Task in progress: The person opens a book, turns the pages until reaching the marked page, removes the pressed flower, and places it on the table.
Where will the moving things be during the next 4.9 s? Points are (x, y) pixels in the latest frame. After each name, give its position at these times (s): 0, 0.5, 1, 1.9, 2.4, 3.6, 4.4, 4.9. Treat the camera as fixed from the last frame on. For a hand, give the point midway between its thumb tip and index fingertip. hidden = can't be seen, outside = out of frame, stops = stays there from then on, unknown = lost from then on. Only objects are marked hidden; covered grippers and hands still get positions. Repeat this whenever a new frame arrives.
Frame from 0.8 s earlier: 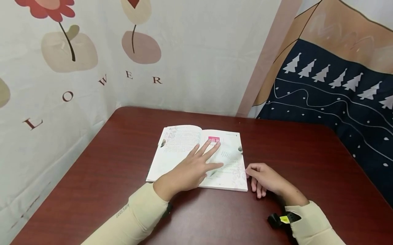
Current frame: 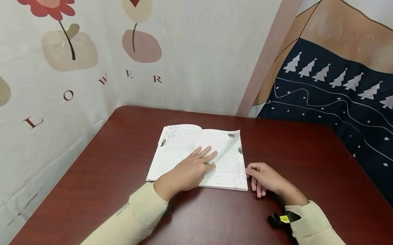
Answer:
left hand: (205, 169) (201, 165) (199, 167) (203, 170) (207, 177) (206, 176) (208, 169) (211, 166)

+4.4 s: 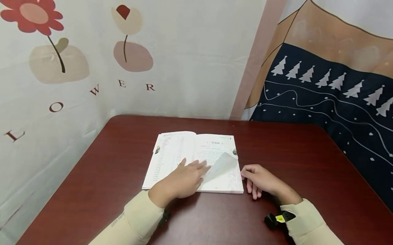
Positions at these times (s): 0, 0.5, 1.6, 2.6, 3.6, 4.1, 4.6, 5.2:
left hand: (203, 173) (205, 169) (198, 172) (193, 173) stops

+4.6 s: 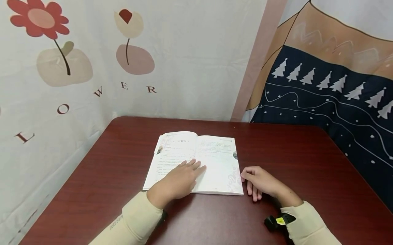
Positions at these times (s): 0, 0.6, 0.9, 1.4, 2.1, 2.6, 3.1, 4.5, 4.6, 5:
left hand: (194, 175) (195, 176) (202, 181) (202, 184) (201, 181) (201, 179) (202, 174) stops

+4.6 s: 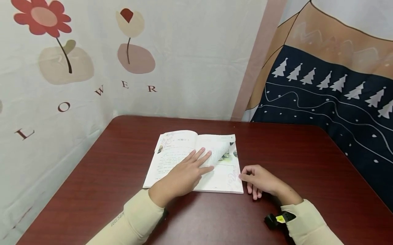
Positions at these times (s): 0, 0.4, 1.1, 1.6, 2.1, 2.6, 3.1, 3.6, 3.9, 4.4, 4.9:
left hand: (201, 172) (201, 173) (199, 172) (199, 172) (195, 171) (194, 173) (201, 177) stops

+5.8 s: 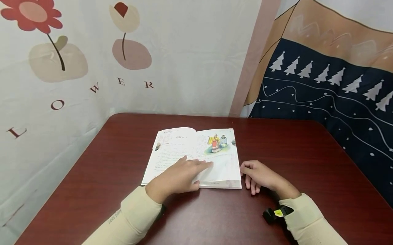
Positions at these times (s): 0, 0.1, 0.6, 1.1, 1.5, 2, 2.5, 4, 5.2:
pressed pink flower sprig: hidden hidden (228, 158) (228, 158) (228, 158) (228, 158) (228, 157) (233, 164) (246, 157)
left hand: (199, 175) (200, 174) (201, 169) (196, 153) (197, 165) (194, 166) (191, 168) stops
right hand: (236, 174) (236, 174) (236, 175) (235, 175) (235, 175) (231, 167) (228, 165) (231, 172) (244, 164)

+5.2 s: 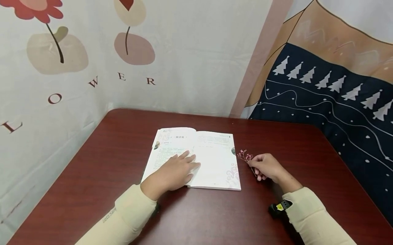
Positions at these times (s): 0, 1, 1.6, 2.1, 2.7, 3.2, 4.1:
open paperback textbook: (193, 159) (193, 159) (194, 158) (194, 158) (195, 157) (196, 156) (214, 156)
left hand: (191, 170) (185, 178) (178, 176) (169, 174) (162, 171) (157, 160) (208, 154)
right hand: (244, 165) (243, 167) (239, 172) (235, 177) (233, 179) (234, 179) (248, 178)

